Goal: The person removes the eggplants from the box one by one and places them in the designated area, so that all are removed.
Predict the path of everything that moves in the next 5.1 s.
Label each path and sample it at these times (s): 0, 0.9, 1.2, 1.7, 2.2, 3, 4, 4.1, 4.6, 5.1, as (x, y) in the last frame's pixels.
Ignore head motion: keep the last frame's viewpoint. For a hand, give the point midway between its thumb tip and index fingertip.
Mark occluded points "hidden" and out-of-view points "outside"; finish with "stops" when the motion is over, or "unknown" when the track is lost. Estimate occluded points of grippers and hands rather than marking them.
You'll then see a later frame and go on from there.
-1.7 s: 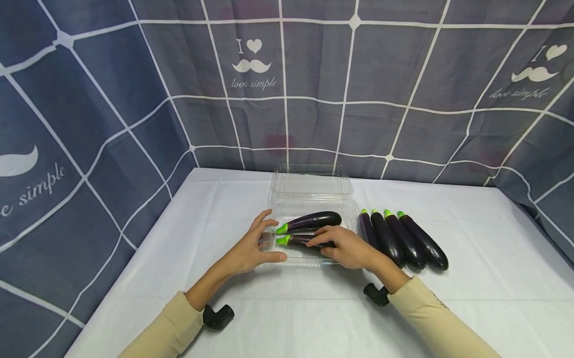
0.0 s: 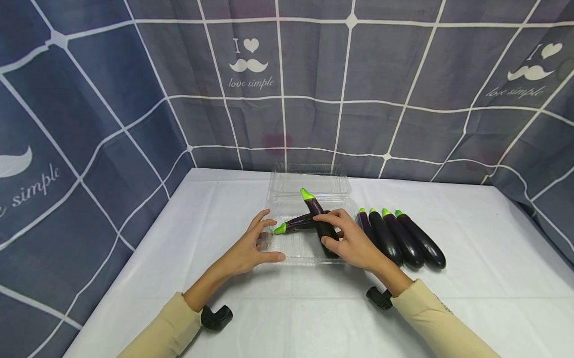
dark purple eggplant with green stem: (321, 223) (326, 221) (328, 221) (340, 223) (365, 227) (415, 238) (444, 232) stops
right hand: (316, 230) (322, 222) (324, 221) (336, 223) (362, 227) (413, 239) (442, 231) (444, 231) (444, 232) (440, 235)

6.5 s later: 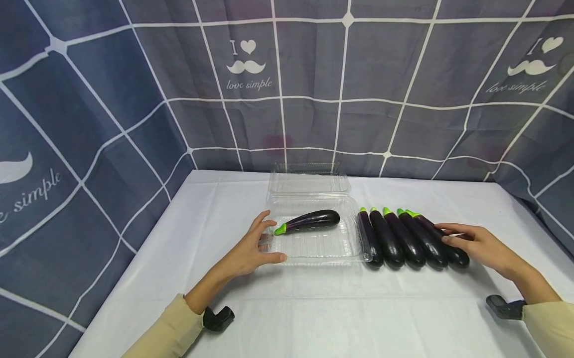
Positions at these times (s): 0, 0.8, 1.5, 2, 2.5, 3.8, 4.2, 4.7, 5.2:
right hand: (442, 233) (441, 223) (401, 223) (350, 221) (313, 215) (309, 236) stops

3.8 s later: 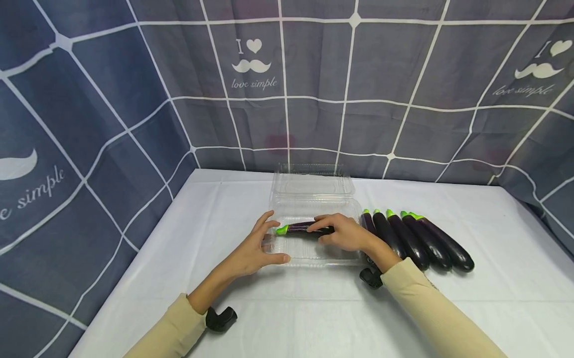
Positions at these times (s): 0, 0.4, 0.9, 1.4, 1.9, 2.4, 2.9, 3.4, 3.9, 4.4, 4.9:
dark purple eggplant with green stem: (310, 228) (310, 229) (311, 230) (316, 231) (317, 229) (318, 226) (321, 221) (334, 220) (369, 229) (414, 230) (456, 228)
right hand: (312, 237) (314, 238) (312, 239) (310, 236) (314, 232) (314, 231) (316, 226) (331, 225) (367, 231) (417, 233) (458, 230)

